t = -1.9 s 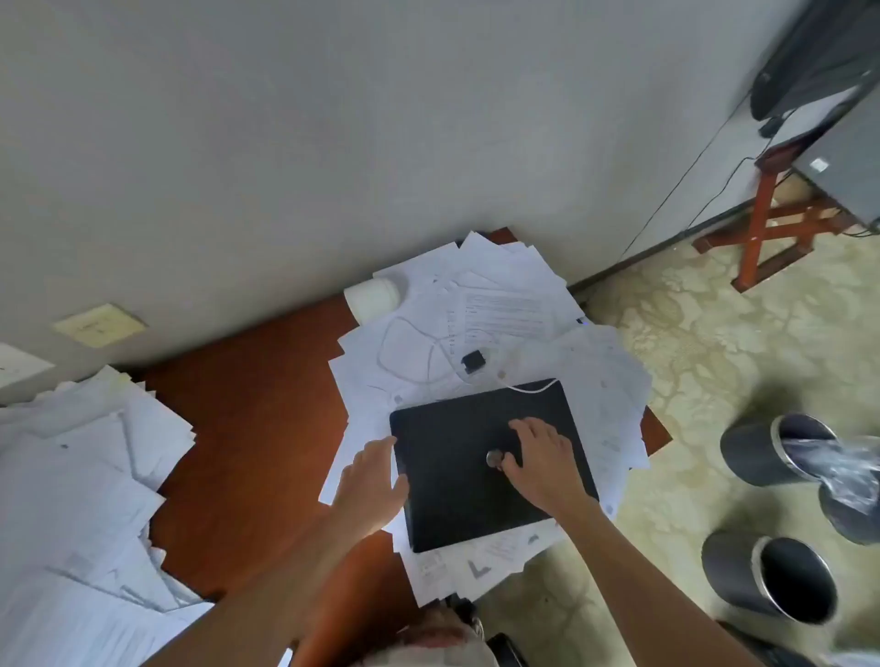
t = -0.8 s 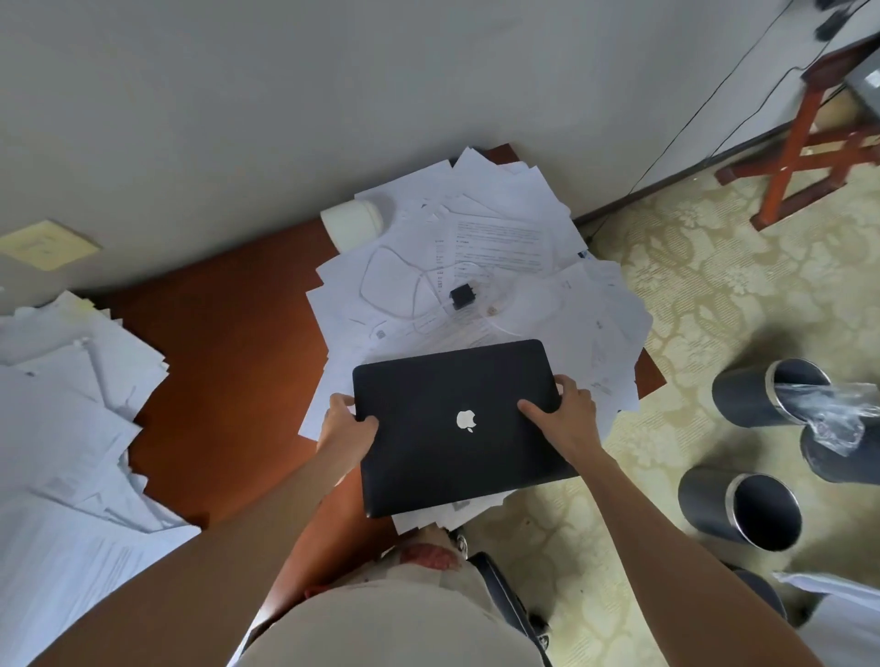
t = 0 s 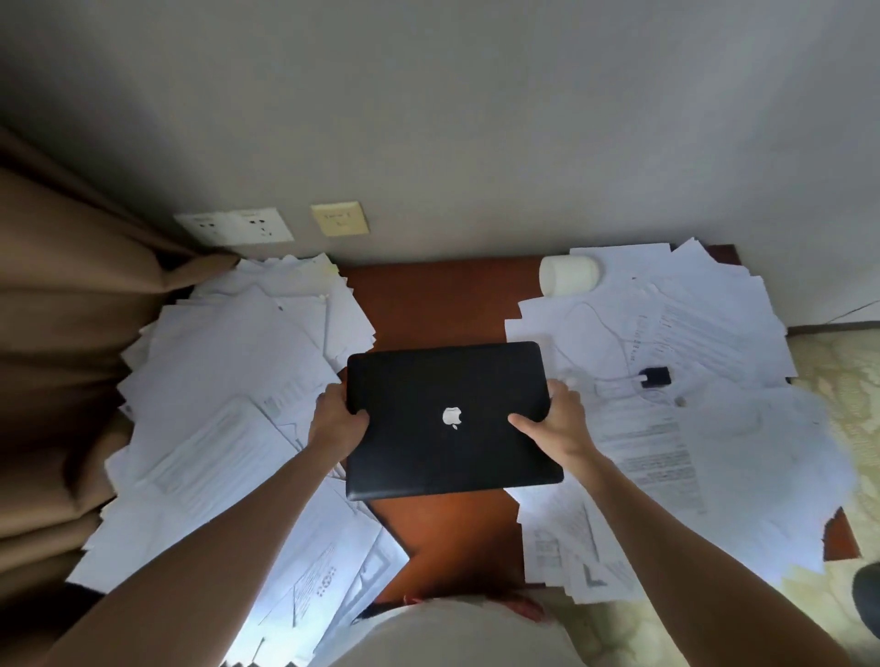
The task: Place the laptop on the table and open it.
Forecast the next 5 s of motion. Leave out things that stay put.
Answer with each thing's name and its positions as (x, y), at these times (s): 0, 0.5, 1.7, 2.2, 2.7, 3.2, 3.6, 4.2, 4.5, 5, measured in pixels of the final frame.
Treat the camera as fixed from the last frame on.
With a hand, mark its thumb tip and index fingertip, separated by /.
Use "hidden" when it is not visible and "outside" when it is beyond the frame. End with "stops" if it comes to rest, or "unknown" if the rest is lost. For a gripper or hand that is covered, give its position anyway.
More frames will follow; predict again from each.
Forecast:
black laptop: (451, 418) (430, 409) (428, 421) (430, 437) (430, 433) (434, 432) (433, 436) (434, 397) (432, 383) (432, 379)
left hand: (359, 415)/(353, 403) (347, 408)/(338, 389) (348, 429)/(340, 403) (352, 460)/(342, 430) (328, 454)/(322, 428) (336, 453)/(341, 441) (344, 454)/(349, 440) stops
right hand: (506, 418)/(534, 394) (481, 410)/(513, 383) (422, 485)/(421, 423) (420, 492)/(431, 440) (421, 480)/(439, 439) (426, 475)/(443, 447) (422, 464)/(445, 437) (409, 369)/(438, 345) (410, 322)/(431, 308) (443, 333)/(427, 301)

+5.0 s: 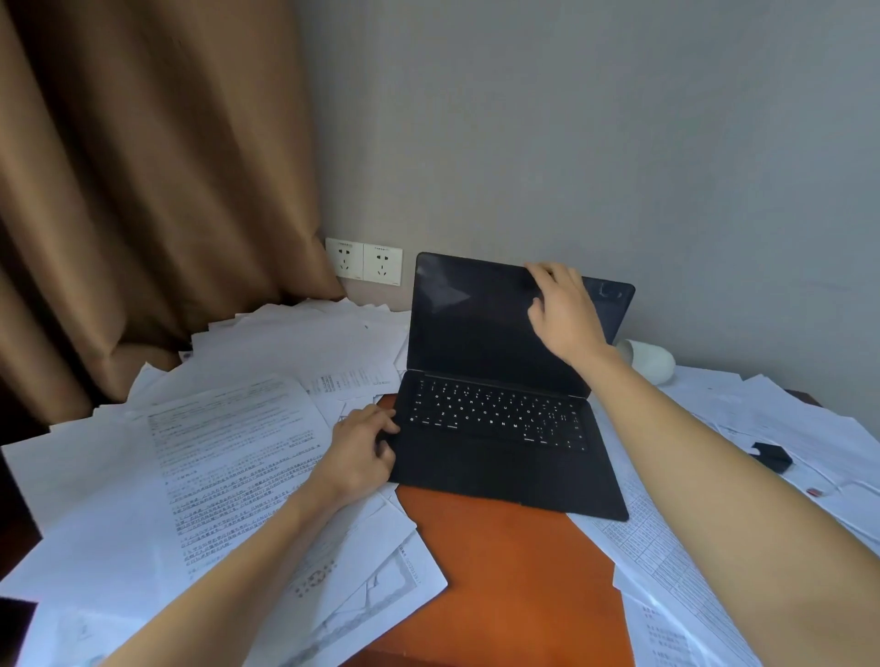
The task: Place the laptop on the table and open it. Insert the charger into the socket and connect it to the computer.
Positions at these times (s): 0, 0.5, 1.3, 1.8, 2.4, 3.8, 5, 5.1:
black laptop: (506, 389) (505, 383) (499, 372) stops
black charger plug: (771, 457) (771, 457) (771, 457) (769, 464) (660, 418) (346, 287) (377, 269) (378, 269)
white charging cable: (818, 485) (818, 485) (818, 485) (870, 491) (828, 475) (372, 358) hidden hidden
left hand: (381, 445)/(397, 434) (391, 453)/(419, 437) (591, 441)/(612, 426) (667, 458)/(681, 447) (632, 411)/(643, 389) (324, 317)/(333, 315) (328, 330)/(336, 325) (328, 330)/(335, 327)
right hand: (540, 301)/(532, 267) (584, 390)/(566, 353) (742, 481)/(723, 444) (775, 480)/(767, 453) (662, 429)/(670, 397) (345, 290)/(341, 291) (377, 266)/(382, 275) (378, 265)/(383, 275)

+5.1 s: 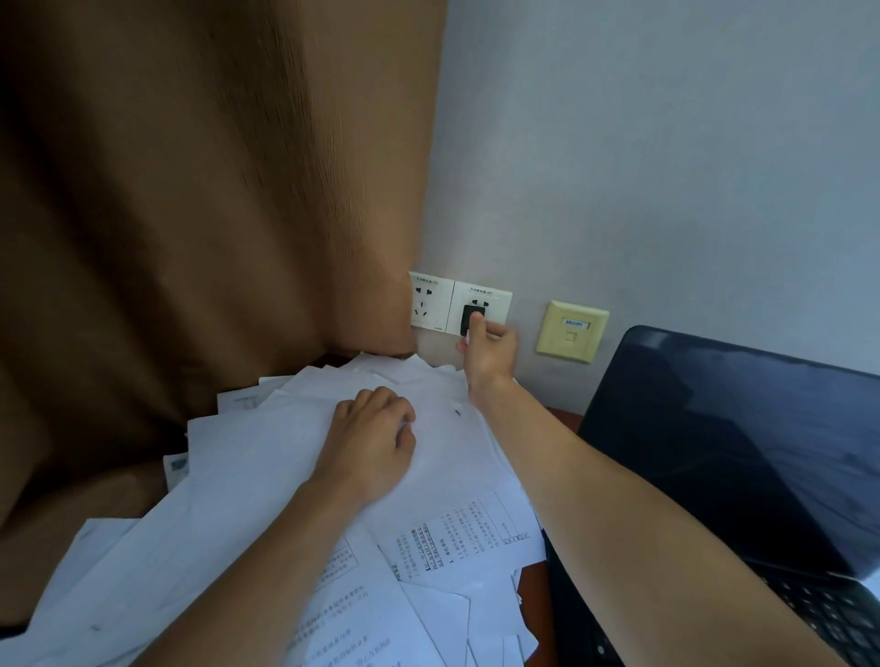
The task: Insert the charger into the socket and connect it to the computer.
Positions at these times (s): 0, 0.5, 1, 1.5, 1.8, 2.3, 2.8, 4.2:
white charging cable: hidden (507, 453) (501, 446) (519, 463) (528, 468) (550, 495) (742, 630) outside
left hand: (406, 418)/(414, 409) (405, 417)/(413, 409) (405, 416)/(414, 410) (403, 418)/(411, 411) (415, 417)/(426, 407) (465, 514)/(484, 473) outside/(677, 581) (746, 267)/(745, 277)
right hand: (477, 315)/(478, 328) (484, 310)/(486, 324) (488, 294)/(486, 311) (482, 298)/(471, 317) (488, 360)/(474, 354) (527, 494)/(518, 449) outside/(710, 614) outside

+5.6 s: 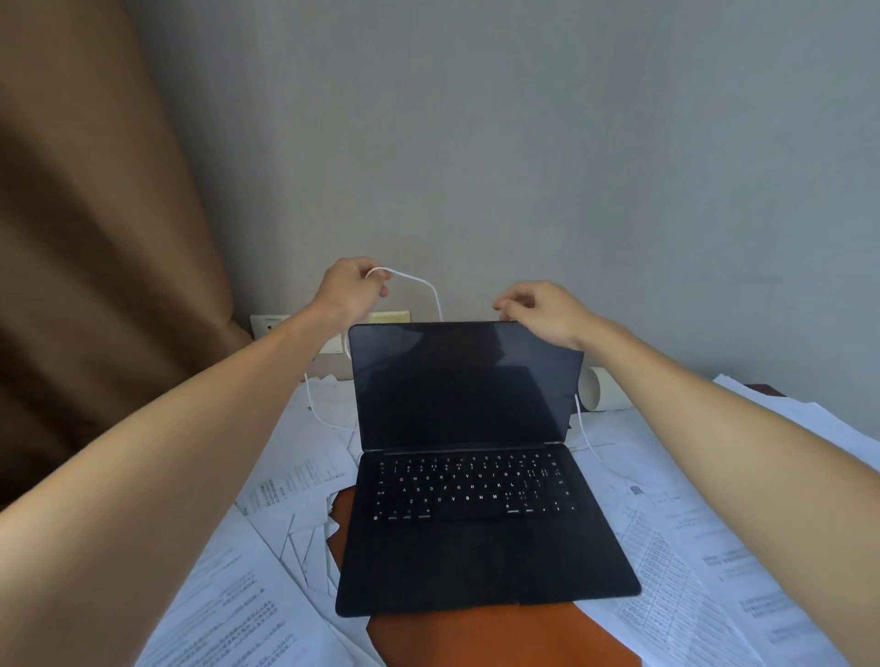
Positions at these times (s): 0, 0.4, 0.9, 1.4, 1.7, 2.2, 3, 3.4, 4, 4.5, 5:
white charging cable: (419, 281) (630, 485) (630, 485) (621, 483) (625, 479) (631, 443) (659, 456) (635, 446) (600, 450) stops
left hand: (380, 269)/(392, 279) (418, 316)/(417, 294) (529, 428)/(545, 397) (574, 490)/(586, 459) (582, 488)/(591, 460) (599, 446)/(591, 431) (602, 456)/(605, 457) (612, 441)/(615, 438) (572, 454)/(579, 450) (564, 451)/(576, 444) (550, 450)/(572, 447)
right hand: (504, 306)/(494, 311) (544, 332)/(526, 322) (652, 430)/(629, 410) (650, 496)/(637, 484) (654, 478)/(637, 477) (653, 449)/(635, 445) (683, 419)/(666, 411) (651, 431)/(633, 426) (602, 452)/(588, 434) (606, 440)/(597, 439) (596, 450)/(591, 444)

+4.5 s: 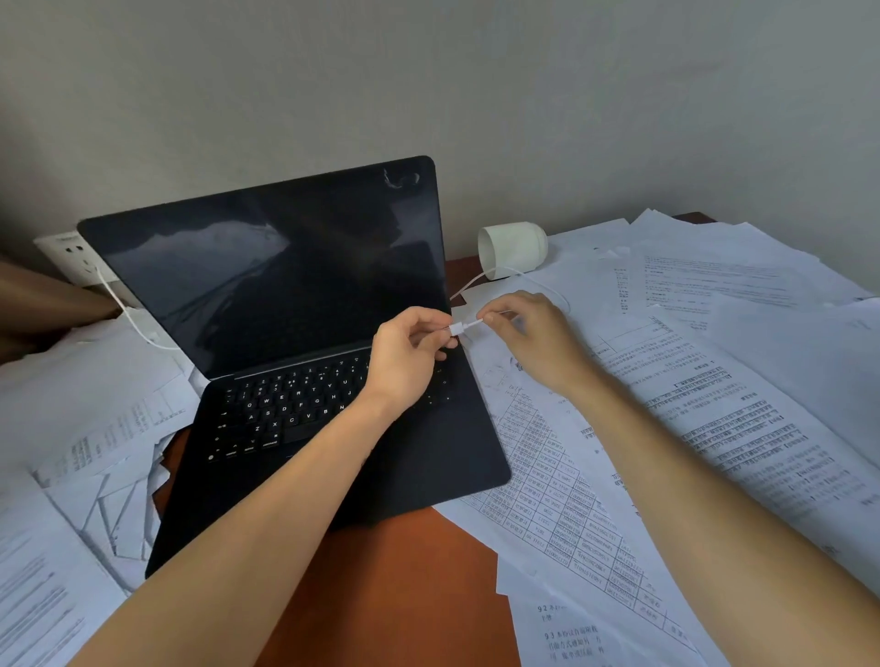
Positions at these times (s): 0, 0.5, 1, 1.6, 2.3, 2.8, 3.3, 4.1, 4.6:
white charging cable: (472, 325) (478, 327) (496, 325) (498, 328) (498, 329) (496, 331) (499, 331) (535, 277) (537, 277)
left hand: (439, 336)/(450, 325) (422, 338)/(448, 329) (429, 359)/(439, 345) (428, 360)/(442, 346) (428, 361)/(442, 348) (427, 362)/(441, 349) (425, 364)/(438, 351) (446, 367)/(445, 353) (445, 365)/(444, 351)
right hand: (487, 313)/(479, 314) (476, 327)/(470, 321) (481, 330)/(476, 329) (474, 338)/(470, 337) (481, 332)/(474, 331) (482, 334)/(473, 335) (475, 343)/(467, 333) (482, 330)/(469, 338) (475, 331)/(464, 330)

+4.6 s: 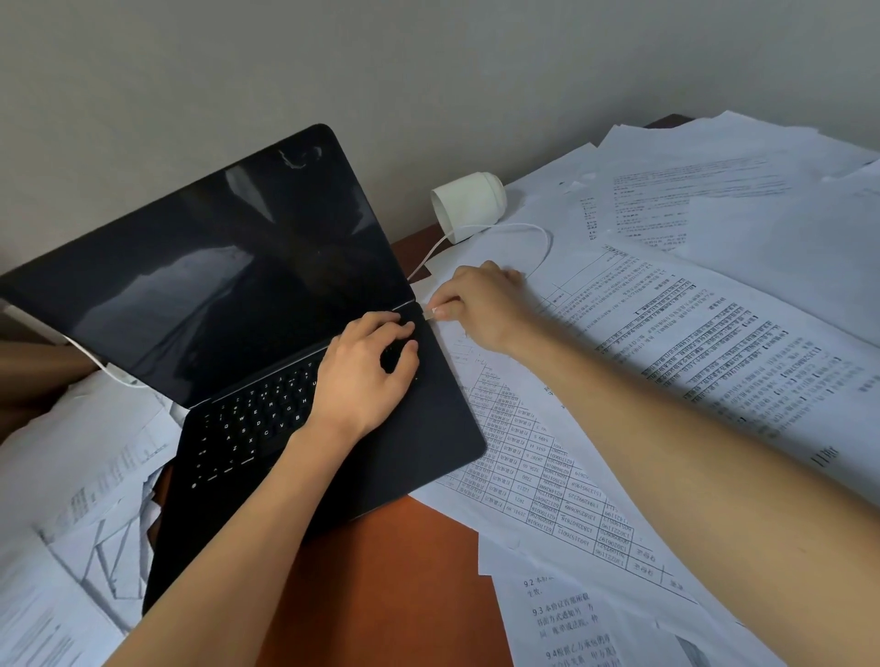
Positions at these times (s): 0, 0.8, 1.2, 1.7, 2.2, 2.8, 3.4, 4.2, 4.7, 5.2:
right hand: (437, 300)/(428, 302) (440, 302)/(427, 311) (438, 308)/(429, 313) (437, 305)/(431, 309) (442, 307)/(430, 313) (437, 309)/(431, 313) (441, 297)/(427, 305) (438, 314)/(431, 308) (455, 308)/(437, 304) (452, 306)/(434, 298)

